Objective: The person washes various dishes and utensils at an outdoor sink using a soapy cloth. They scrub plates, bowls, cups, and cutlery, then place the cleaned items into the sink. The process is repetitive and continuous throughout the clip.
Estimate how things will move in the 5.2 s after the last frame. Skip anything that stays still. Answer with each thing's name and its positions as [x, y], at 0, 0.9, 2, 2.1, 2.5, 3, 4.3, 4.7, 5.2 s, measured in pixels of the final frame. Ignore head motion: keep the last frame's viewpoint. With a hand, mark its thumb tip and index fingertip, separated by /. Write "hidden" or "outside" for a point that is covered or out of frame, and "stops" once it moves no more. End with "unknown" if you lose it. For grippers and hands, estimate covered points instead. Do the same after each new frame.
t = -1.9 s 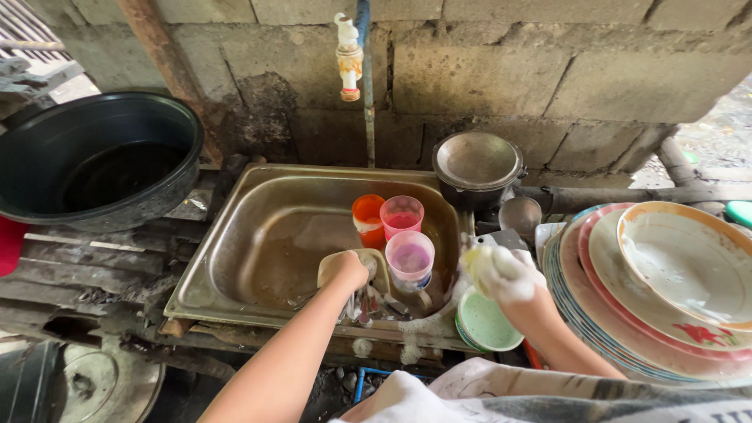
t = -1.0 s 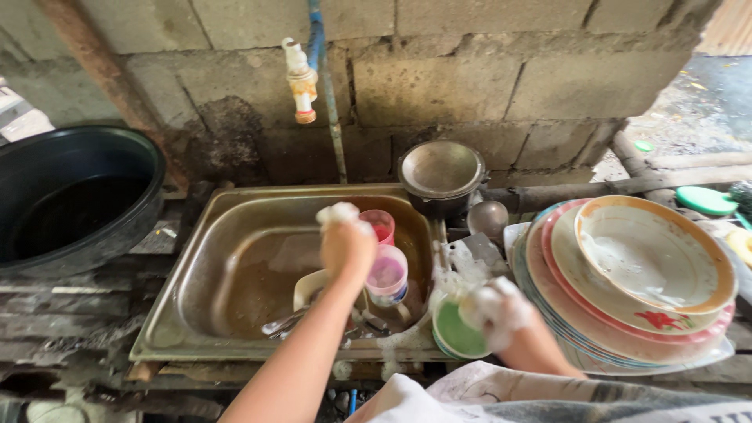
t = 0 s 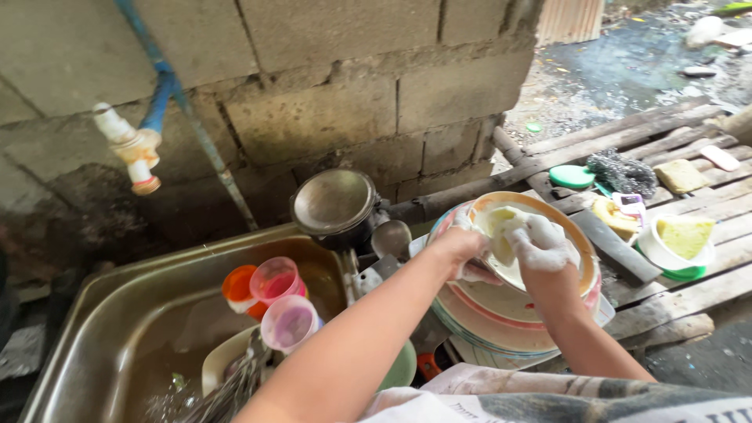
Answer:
yellow soapy sponge: [503, 233] [463, 179] [303, 259] [326, 199] [338, 228] [215, 279] [296, 252] [202, 314] [303, 241]
orange-rimmed bowl: [529, 241] [445, 188] [317, 263] [328, 246] [286, 278] [240, 302] [246, 340] [258, 341] [233, 321]
left hand: [497, 250]/[504, 228] [415, 192]/[424, 196] [272, 225]/[310, 255] [261, 238]/[310, 268] [215, 263]/[251, 248] [206, 269]/[216, 249] [197, 303]/[215, 287] [205, 295]/[214, 286] [172, 327]/[200, 307]
right hand: [518, 233]/[514, 226] [469, 224]/[454, 206] [319, 281]/[304, 259] [330, 230]/[316, 212] [336, 219]/[327, 226] [226, 322]/[191, 279] [299, 256]/[293, 251] [190, 340]/[186, 310] [301, 229]/[305, 236]

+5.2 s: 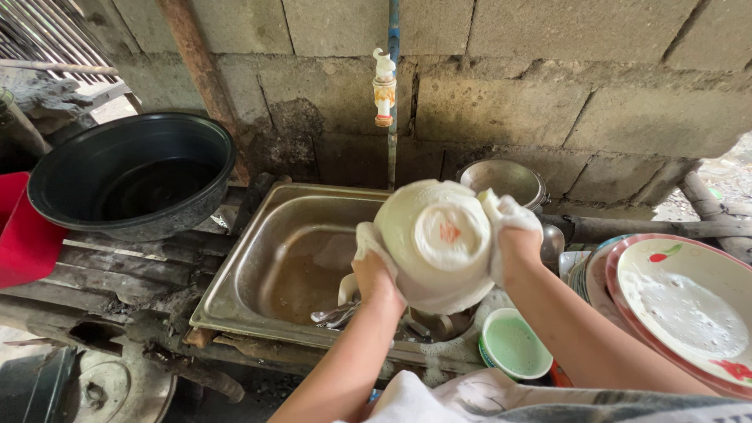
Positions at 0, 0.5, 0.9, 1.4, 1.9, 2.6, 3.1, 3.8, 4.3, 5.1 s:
yellow soapy sponge: [489, 206] [502, 208] [428, 281] [425, 270] [416, 267] [448, 261] [409, 230] [434, 217] [443, 218] [416, 220]
orange-rimmed bowl: [437, 244] [448, 250] [440, 251] [422, 244] [430, 245] [421, 255] [466, 272] [443, 274] [443, 281] [445, 254]
left hand: [372, 237]/[388, 232] [403, 242]/[432, 232] [397, 241]/[421, 235] [370, 237]/[393, 237] [377, 238]/[400, 235] [373, 221]/[398, 244] [419, 249]/[435, 265] [398, 279]/[405, 273] [399, 279]/[401, 275] [382, 230]/[410, 242]
right hand: [494, 193]/[490, 202] [528, 184]/[507, 184] [445, 306]/[447, 293] [462, 272]/[448, 275] [428, 300]/[423, 285] [467, 285]/[447, 281] [418, 252]/[417, 235] [435, 240]/[427, 224] [436, 229]/[432, 224] [403, 236]/[407, 222]

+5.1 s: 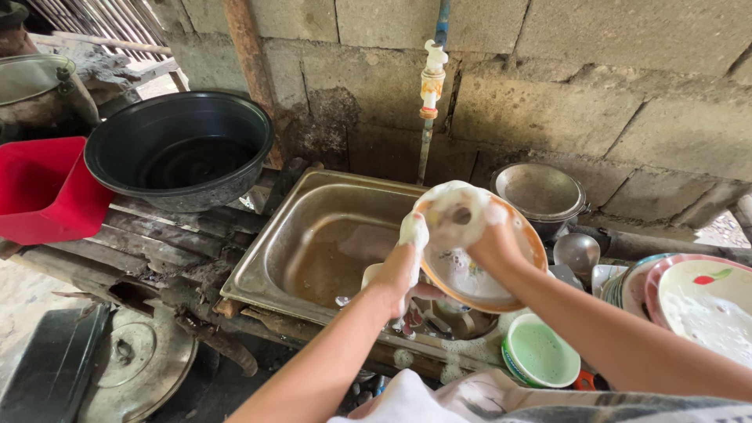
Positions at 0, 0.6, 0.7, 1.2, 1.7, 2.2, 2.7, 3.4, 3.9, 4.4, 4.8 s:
yellow soapy sponge: [452, 214] [474, 252] [462, 228] [437, 224] [440, 252] [472, 199] [416, 254] [397, 230] [387, 237] [412, 233] [430, 231]
orange-rimmed bowl: [479, 250] [448, 252] [467, 262] [491, 257] [462, 248] [446, 251] [404, 244] [361, 230] [340, 229] [336, 241] [336, 250]
left hand: [418, 220]/[443, 236] [391, 222]/[424, 244] [402, 228]/[426, 255] [432, 253]/[459, 256] [404, 205]/[438, 235] [382, 228]/[415, 249] [356, 227]/[371, 223] [370, 213]/[374, 210] [345, 225]/[336, 221] [353, 261]/[355, 264] [358, 274]/[359, 272]
right hand: [439, 228]/[443, 215] [468, 255]/[467, 260] [483, 231]/[472, 235] [428, 236]/[433, 230] [428, 275]/[414, 253] [460, 197]/[451, 198] [412, 283]/[408, 253] [394, 221]/[384, 231] [385, 229]/[378, 225] [417, 225]/[416, 218] [416, 251]/[422, 238]

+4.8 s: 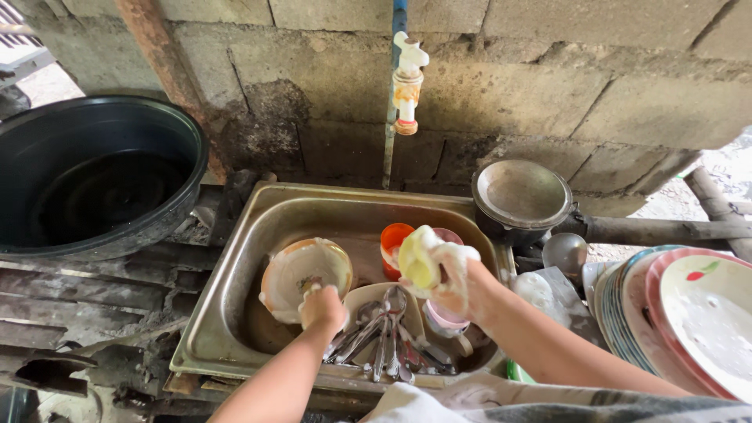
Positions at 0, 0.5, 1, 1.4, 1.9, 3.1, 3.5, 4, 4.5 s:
yellow soapy sponge: [419, 258] [488, 273] [554, 291] [581, 351] [566, 374] outside outside [743, 278] [683, 233]
white bowl with red flowers: [711, 320] [711, 320] [711, 320] [711, 320] [711, 320] [751, 320] [741, 315] [677, 281] [731, 270]
lilac plastic cup: [447, 315] [447, 315] [447, 315] [447, 315] [500, 260] [490, 254] stops
left hand: [334, 301]/[335, 298] [342, 295]/[344, 300] [366, 318]/[355, 301] [486, 278]/[468, 236] [467, 278]/[477, 230] [674, 297]/[663, 287] [664, 284]/[648, 270] [625, 248]/[621, 253] [671, 210]/[646, 219]
right hand: [406, 285]/[411, 267] [470, 294]/[482, 280] [562, 288]/[548, 279] [571, 357]/[576, 347] [568, 399]/[564, 379] outside outside outside [661, 234]/[669, 209]

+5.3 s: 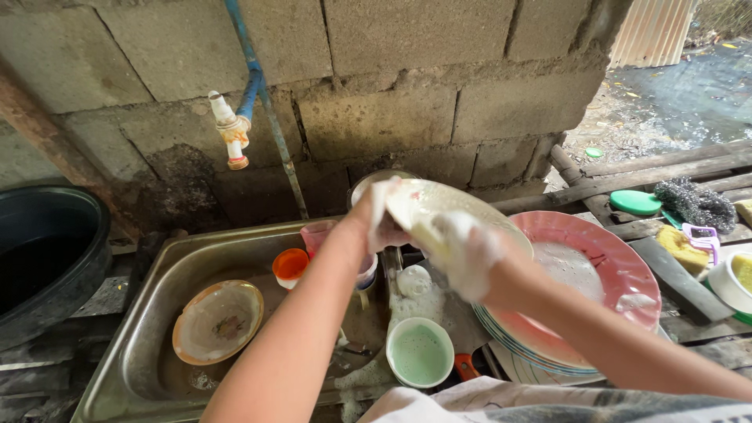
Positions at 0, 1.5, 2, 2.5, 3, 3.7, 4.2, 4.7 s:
yellow soapy sponge: [444, 239] [387, 247] [377, 213] [411, 224] [420, 217] [369, 261] [297, 251] [336, 226]
white bowl with red flowers: [458, 226] [385, 266] [380, 273] [330, 258] [340, 270] [349, 287] [337, 298] [319, 300]
left hand: [395, 174]/[420, 193] [335, 224]/[337, 220] [329, 224]/[338, 224] [280, 236]/[295, 230] [290, 266]/[320, 241] [285, 269]/[321, 275] [297, 284]/[314, 265] [317, 302]/[309, 263]
right hand: [448, 256]/[447, 225] [406, 250]/[393, 237] [360, 216]/[355, 199] [405, 215]/[411, 218] [417, 200]/[408, 204] [385, 291]/[378, 273] [308, 281]/[288, 256] [330, 232]/[328, 223]

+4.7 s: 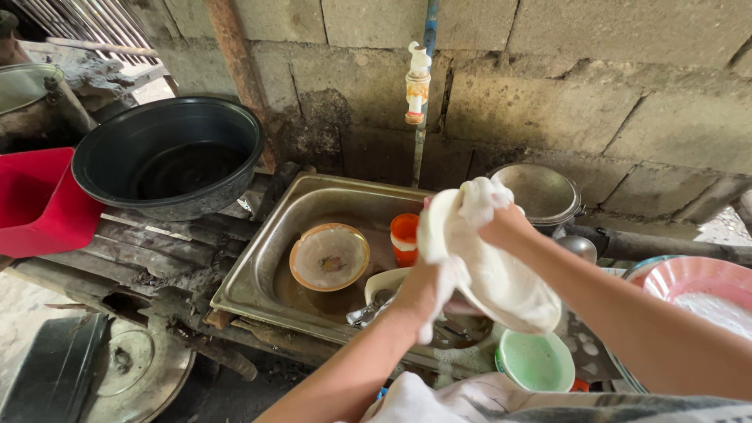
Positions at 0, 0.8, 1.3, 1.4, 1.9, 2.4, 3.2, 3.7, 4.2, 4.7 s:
yellow soapy sponge: [472, 202] [435, 223] [444, 240] [462, 268] [425, 267] [461, 228] [505, 199] [408, 240] [432, 219] [433, 216]
white bowl with red flowers: [491, 264] [500, 289] [468, 258] [451, 249] [449, 246] [469, 264] [443, 249] [440, 277] [430, 274] [435, 282]
left hand: [461, 267]/[453, 229] [442, 266]/[442, 265] [411, 226]/[442, 242] [392, 227]/[423, 242] [386, 233]/[422, 246] [404, 232]/[427, 241] [370, 222]/[387, 225] [376, 225]/[395, 220] [368, 227]/[381, 230] [382, 229]/[392, 231]
right hand: [465, 206]/[465, 197] [433, 262]/[419, 230] [444, 257]/[433, 251] [469, 257]/[443, 263] [410, 252]/[389, 269] [449, 260]/[458, 261] [498, 186]/[485, 198] [427, 242]/[408, 237] [444, 236]/[440, 222] [443, 241]/[442, 216]

